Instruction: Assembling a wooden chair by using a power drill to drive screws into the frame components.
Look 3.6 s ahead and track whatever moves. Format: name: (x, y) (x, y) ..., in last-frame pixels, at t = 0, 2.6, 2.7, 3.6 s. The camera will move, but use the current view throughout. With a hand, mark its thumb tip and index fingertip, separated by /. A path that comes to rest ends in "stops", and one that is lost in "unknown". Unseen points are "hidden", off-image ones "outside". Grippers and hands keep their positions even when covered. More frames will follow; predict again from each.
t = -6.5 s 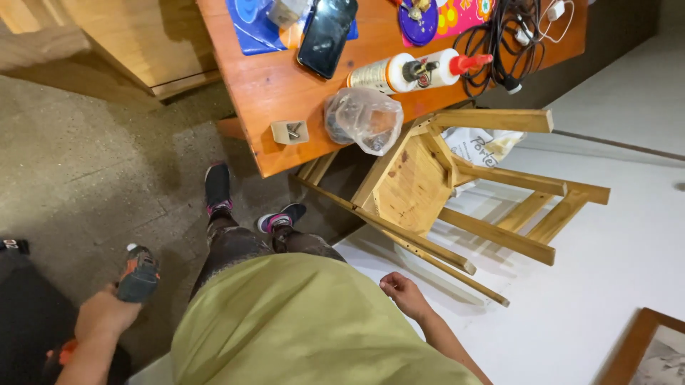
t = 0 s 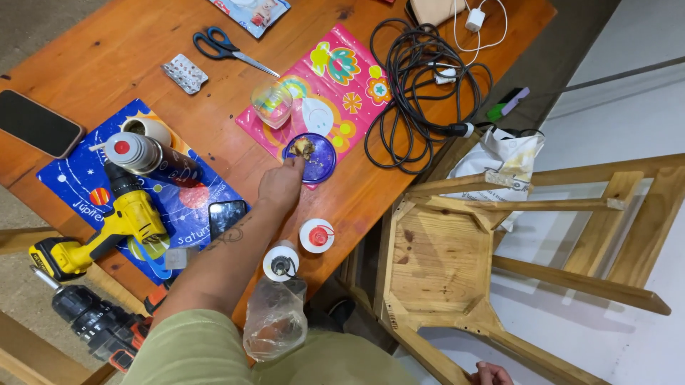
metal spoon with red handle: (303, 156) (316, 164) (312, 168) (333, 197)
left hand: (289, 182)/(297, 165) (258, 174)/(262, 166) (255, 179)/(254, 168) unknown
right hand: (481, 361)/(478, 366) (477, 365)/(471, 373) (476, 365)/(472, 372) outside

